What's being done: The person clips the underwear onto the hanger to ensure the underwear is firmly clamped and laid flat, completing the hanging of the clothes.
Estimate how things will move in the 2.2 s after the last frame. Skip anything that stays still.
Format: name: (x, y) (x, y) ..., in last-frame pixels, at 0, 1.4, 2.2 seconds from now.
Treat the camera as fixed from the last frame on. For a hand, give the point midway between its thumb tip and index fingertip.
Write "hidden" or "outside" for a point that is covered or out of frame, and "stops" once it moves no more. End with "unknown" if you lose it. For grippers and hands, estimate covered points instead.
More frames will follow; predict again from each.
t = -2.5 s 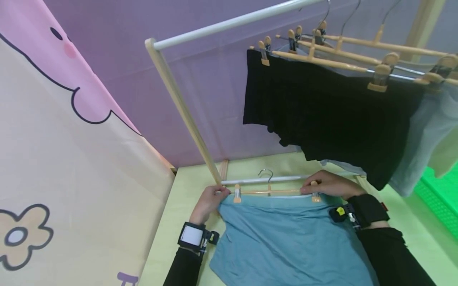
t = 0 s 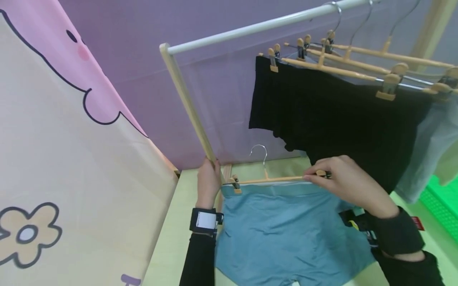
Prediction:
wooden clip hanger: (268, 180) (287, 129) (285, 83)
teal underwear: (290, 232) (302, 174) (296, 139)
right hand: (306, 180) (335, 148) (341, 107)

